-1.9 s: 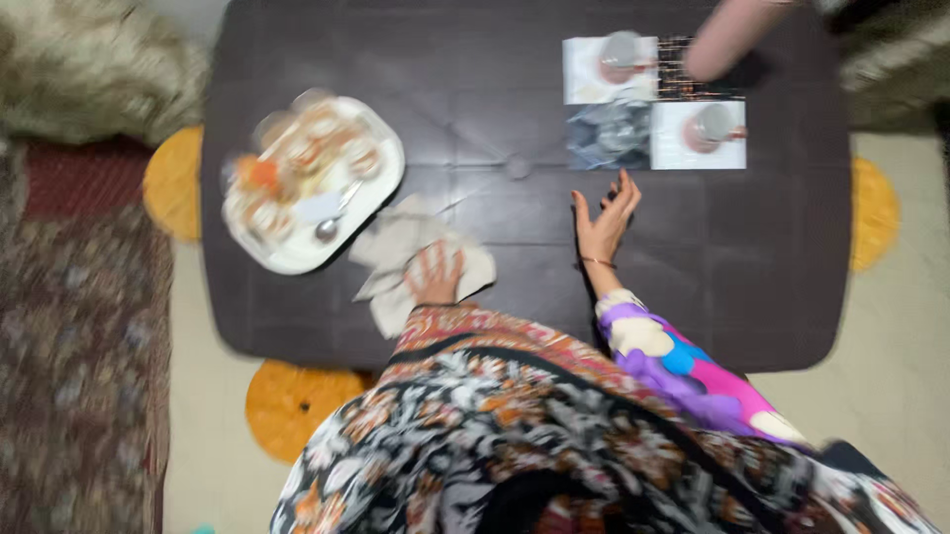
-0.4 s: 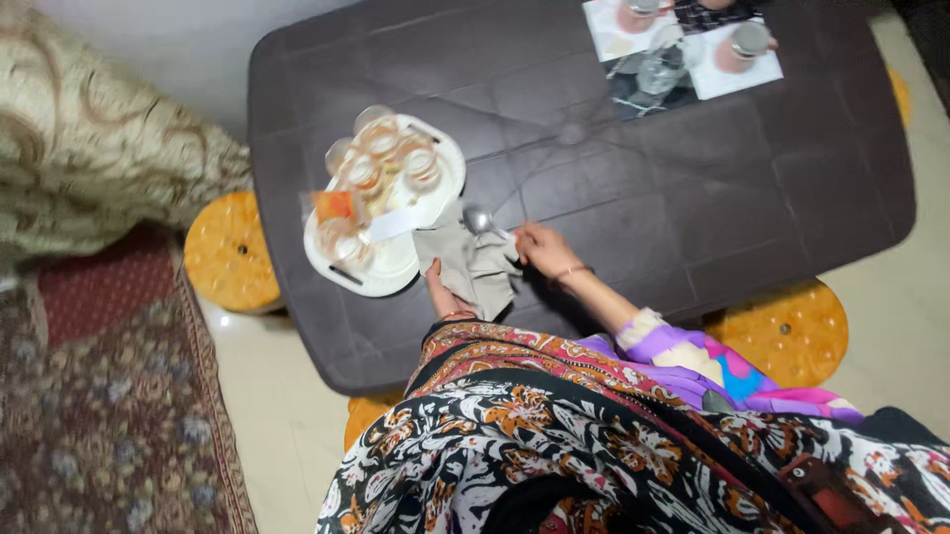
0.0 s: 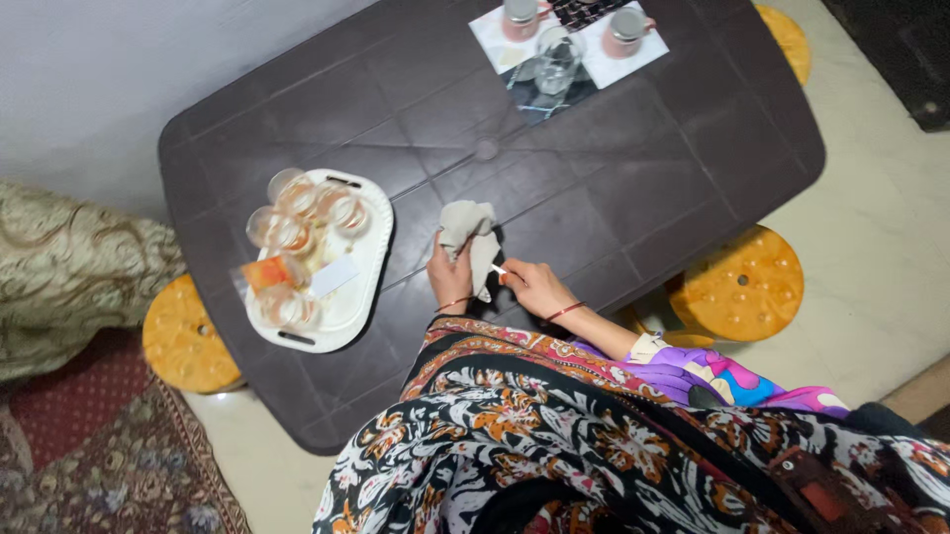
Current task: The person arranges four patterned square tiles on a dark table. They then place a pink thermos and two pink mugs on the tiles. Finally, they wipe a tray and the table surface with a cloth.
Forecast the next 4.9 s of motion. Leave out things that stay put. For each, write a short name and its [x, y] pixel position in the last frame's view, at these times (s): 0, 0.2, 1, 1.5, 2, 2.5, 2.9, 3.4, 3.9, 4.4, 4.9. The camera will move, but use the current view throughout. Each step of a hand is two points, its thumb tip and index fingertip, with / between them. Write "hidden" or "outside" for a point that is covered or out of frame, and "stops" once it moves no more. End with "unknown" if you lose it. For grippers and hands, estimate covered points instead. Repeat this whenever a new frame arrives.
beige cloth: [469, 234] [471, 229] [459, 253] [444, 298] [444, 298] [444, 298] [447, 284] [460, 254] [429, 241] [409, 279] [415, 276]
metal spoon: [494, 267] [500, 251] [530, 162] [552, 99] stops
small white card: [334, 276] [334, 276] [334, 276] [334, 276] [310, 313] [371, 335] [491, 246] [480, 264] [471, 279] [520, 178] [506, 100]
left hand: [470, 240]/[452, 229] [454, 249]/[448, 228] [439, 276]/[403, 264] [365, 265]/[334, 261] [361, 290]/[339, 278] [384, 315]/[376, 297] [477, 322]/[473, 290] [465, 287]/[460, 259] [449, 269]/[438, 246] [455, 311]/[432, 294] [458, 312]/[430, 291]
right hand: [506, 274]/[504, 274] [517, 261]/[516, 261] [574, 58]/[571, 65] [605, 74]/[617, 68] [535, 221]/[532, 223] [433, 260]/[411, 271] [514, 221]/[474, 222] [483, 245]/[462, 243] [481, 253]/[455, 254] [528, 185]/[523, 172] [506, 114]/[512, 112]

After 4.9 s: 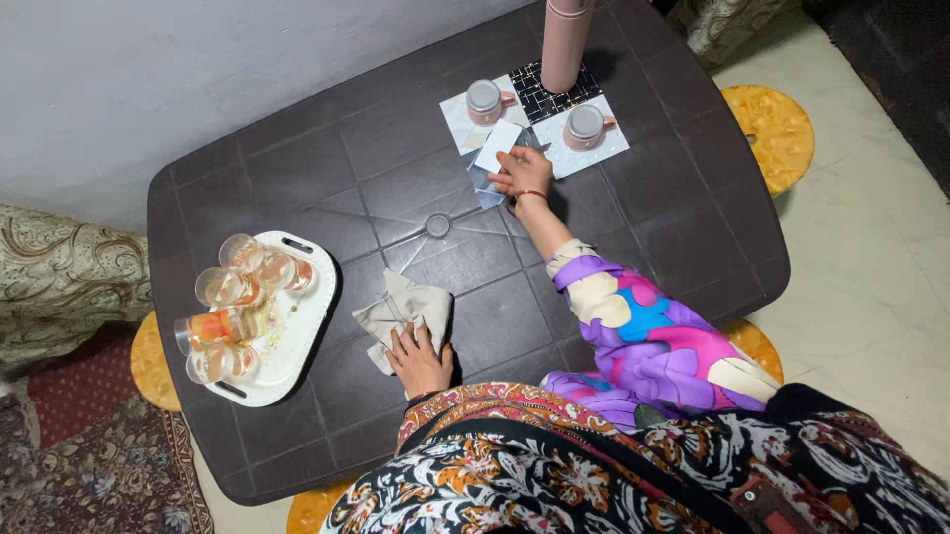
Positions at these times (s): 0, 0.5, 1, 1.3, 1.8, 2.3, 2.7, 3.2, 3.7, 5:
beige cloth: [405, 313] [406, 311] [408, 314] [407, 315] [408, 317] [407, 317] [405, 316] [409, 326] [431, 321] [404, 328]
pair of orange-patterned glasses: [218, 346] [218, 346] [218, 346] [218, 346] [218, 346] [218, 346] [218, 346] [218, 346] [251, 337] [405, 364]
left hand: [448, 348]/[421, 327] [450, 345]/[423, 325] [450, 346]/[423, 327] [450, 347]/[423, 327] [451, 347]/[424, 327] [450, 347]/[423, 326] [453, 340]/[424, 321] [360, 349]/[343, 339] [242, 344]/[199, 332] [304, 271]/[271, 259]
right hand: [499, 156]/[506, 154] [504, 151]/[517, 146] [511, 163]/[522, 149] [519, 184]/[525, 157] [525, 186]/[518, 143] [525, 186]/[519, 141] [509, 206]/[503, 179] [455, 296]/[454, 286] [447, 308]/[447, 287] [433, 351]/[430, 341]

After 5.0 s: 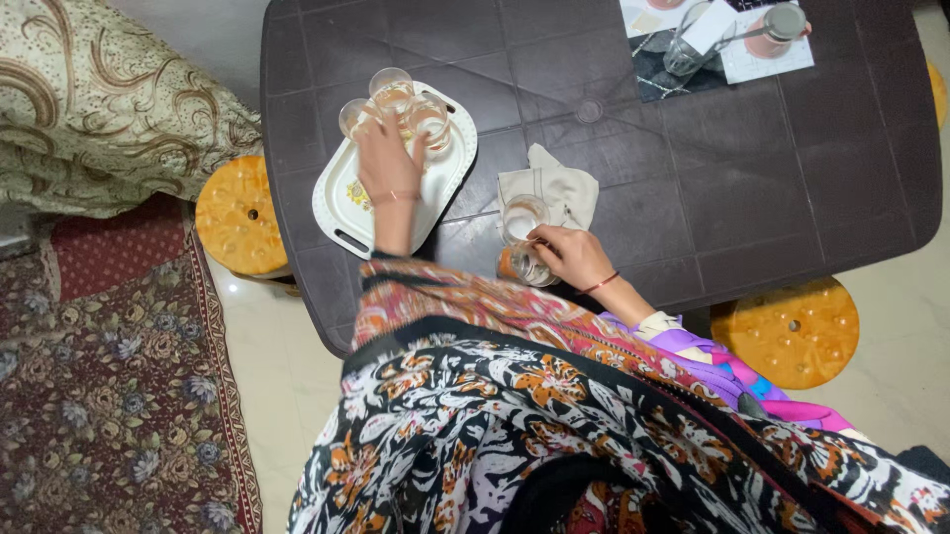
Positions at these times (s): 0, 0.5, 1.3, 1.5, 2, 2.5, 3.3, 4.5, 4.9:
beige cloth: [554, 193] [554, 193] [554, 193] [554, 193] [554, 193] [508, 198] [514, 218] [607, 166] [607, 215]
white serving tray: [395, 172] [395, 172] [395, 172] [395, 172] [395, 172] [395, 172] [489, 187] [557, 105] [573, 141]
pair of orange-patterned glasses: [524, 242] [653, 207] [761, 161] [774, 157] [791, 162] [788, 83] stops
trio of orange-patterned glasses: [398, 114] [396, 113] [649, 152] [660, 151] [623, 69] stops
left hand: [427, 133]/[397, 112] [383, 111]/[379, 115] [619, 155]/[617, 153] [619, 156]/[629, 133] [591, 174]/[580, 134] [499, 229]/[494, 203] [511, 262]/[520, 228] [597, 251]/[605, 206] [586, 281]/[590, 230]
right hand: [536, 247]/[533, 237] [652, 218]/[651, 208] [704, 180]/[705, 169] [707, 179]/[709, 158] [715, 175]/[732, 132] [728, 133]/[733, 115] [577, 165]/[566, 168] [622, 174]/[599, 161] [643, 203]/[612, 193]

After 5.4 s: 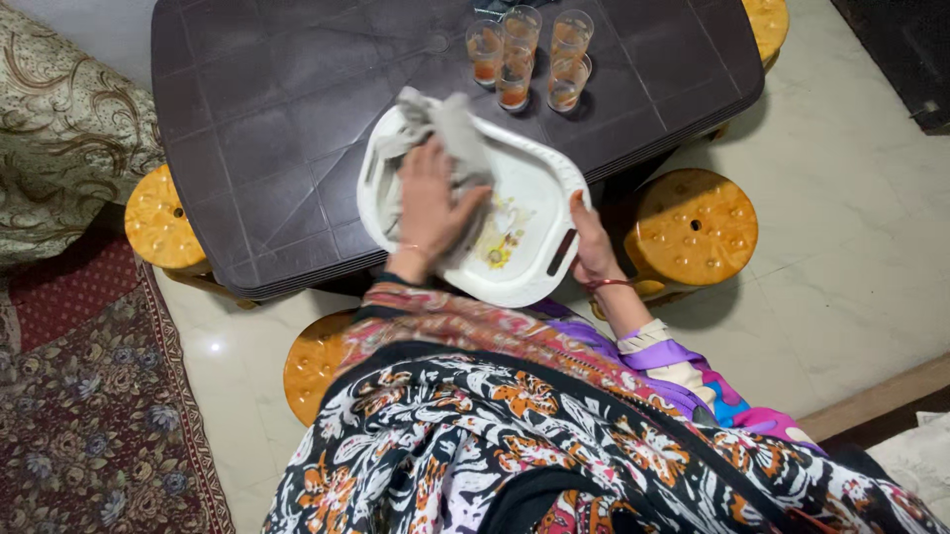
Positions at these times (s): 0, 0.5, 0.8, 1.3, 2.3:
beige cloth: [435, 156] [420, 169] [543, 223] [433, 158] [521, 204]
white serving tray: [475, 205] [481, 214] [500, 187] [500, 218] [516, 163]
left hand: [481, 195]/[456, 163] [456, 205]/[455, 167] [553, 265]/[572, 229] [446, 159]/[444, 115] [527, 239]/[532, 195]
right hand: [583, 191]/[550, 184] [582, 204]/[555, 194] [600, 194]/[572, 191] [582, 211]/[563, 202] [610, 199]/[589, 184]

